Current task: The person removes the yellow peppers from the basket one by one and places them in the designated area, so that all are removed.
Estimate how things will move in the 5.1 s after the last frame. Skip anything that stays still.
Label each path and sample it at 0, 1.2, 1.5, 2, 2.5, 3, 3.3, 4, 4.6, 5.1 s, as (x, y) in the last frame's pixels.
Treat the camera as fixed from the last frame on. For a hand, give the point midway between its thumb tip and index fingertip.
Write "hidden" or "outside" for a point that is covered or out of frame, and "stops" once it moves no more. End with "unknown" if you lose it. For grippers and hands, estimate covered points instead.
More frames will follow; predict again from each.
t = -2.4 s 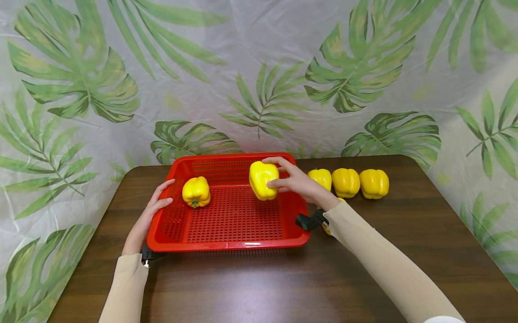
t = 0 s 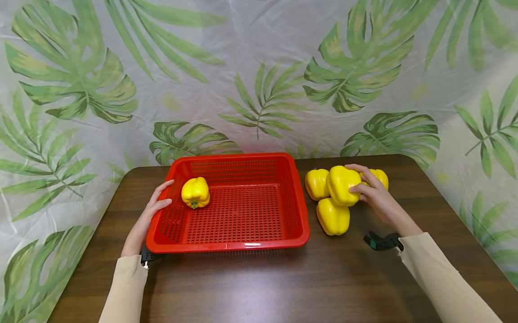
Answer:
yellow bell pepper: (344, 186) (362, 212) stops
right hand: (349, 176) (366, 202) (365, 205) (369, 201) (370, 187) (349, 180) (334, 176) (296, 170) (264, 168) (243, 173)

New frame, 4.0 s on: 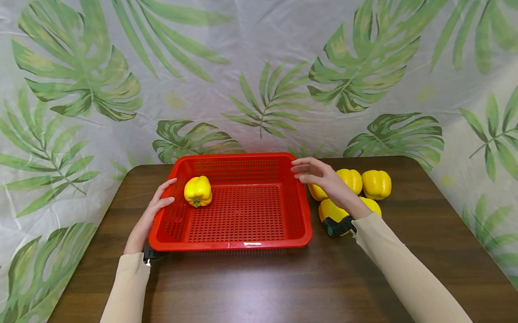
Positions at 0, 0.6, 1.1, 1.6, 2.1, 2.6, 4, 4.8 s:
yellow bell pepper: (198, 191) (198, 191) (198, 191) (198, 191) (198, 191) (198, 191) (197, 194) (212, 191)
right hand: (300, 170) (267, 168) (246, 172) (232, 177) (226, 182) (215, 186) (203, 191) (216, 185)

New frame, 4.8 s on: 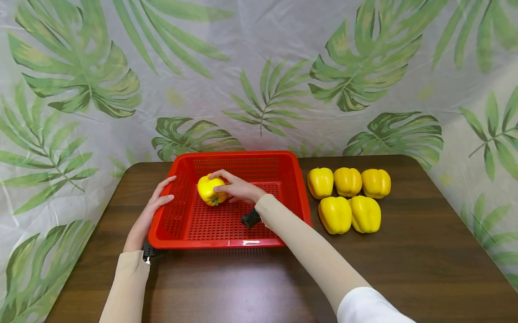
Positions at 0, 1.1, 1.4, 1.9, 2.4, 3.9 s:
yellow bell pepper: (212, 189) (230, 184) (235, 183) (246, 182) (260, 182) (306, 175)
right hand: (216, 183) (236, 175) (241, 172) (251, 172) (264, 168) (311, 161)

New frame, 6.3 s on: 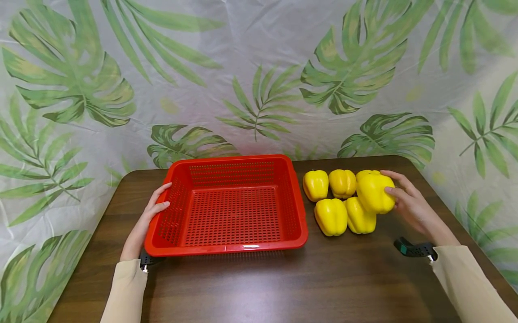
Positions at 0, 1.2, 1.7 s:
yellow bell pepper: (376, 193) (390, 211) (389, 213)
right hand: (386, 180) (397, 197) (396, 199)

